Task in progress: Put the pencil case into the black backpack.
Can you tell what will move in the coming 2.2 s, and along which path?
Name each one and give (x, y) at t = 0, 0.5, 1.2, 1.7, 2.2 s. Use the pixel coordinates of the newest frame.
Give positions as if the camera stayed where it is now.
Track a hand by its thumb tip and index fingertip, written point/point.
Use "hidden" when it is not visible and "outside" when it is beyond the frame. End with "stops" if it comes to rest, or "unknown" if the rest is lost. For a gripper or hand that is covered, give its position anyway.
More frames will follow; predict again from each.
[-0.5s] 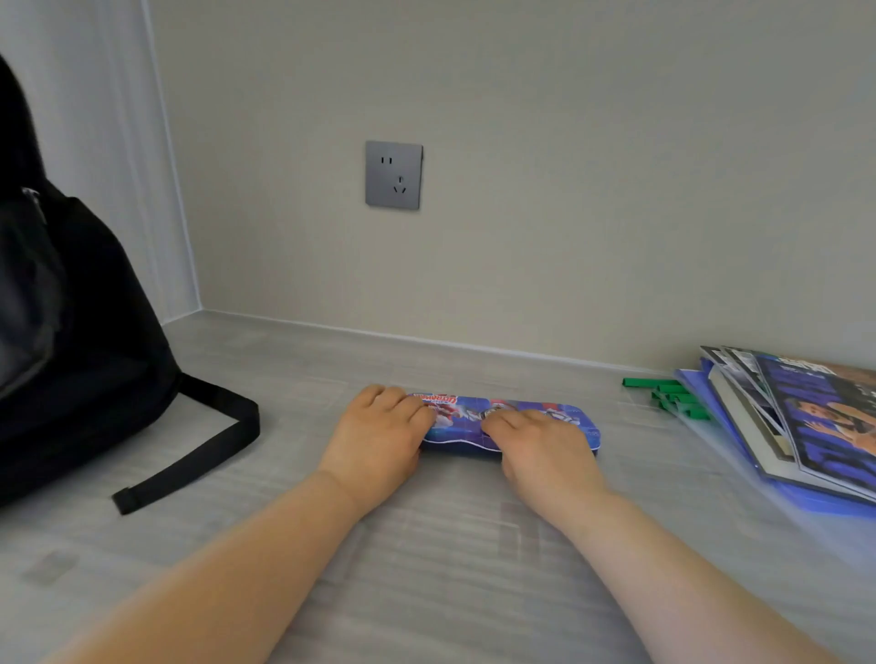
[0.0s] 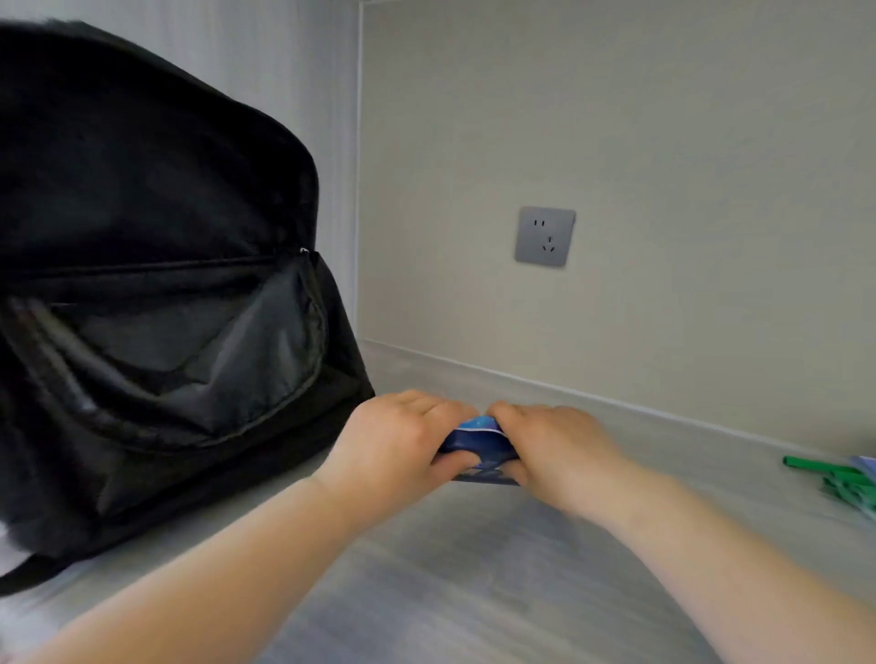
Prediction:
blue pencil case: (478, 449) (312, 245) (237, 152) (171, 237) (148, 284)
black backpack: (164, 301) (164, 301) (173, 320) (166, 314) (150, 318)
left hand: (469, 475)/(464, 442) (105, 258)/(131, 251) (113, 286)/(131, 287) (87, 361)/(91, 338) (98, 297)/(100, 285)
right hand: (496, 442)/(479, 415) (331, 274)/(317, 237) (248, 189)/(244, 151) (183, 238)/(186, 215) (165, 287)/(151, 279)

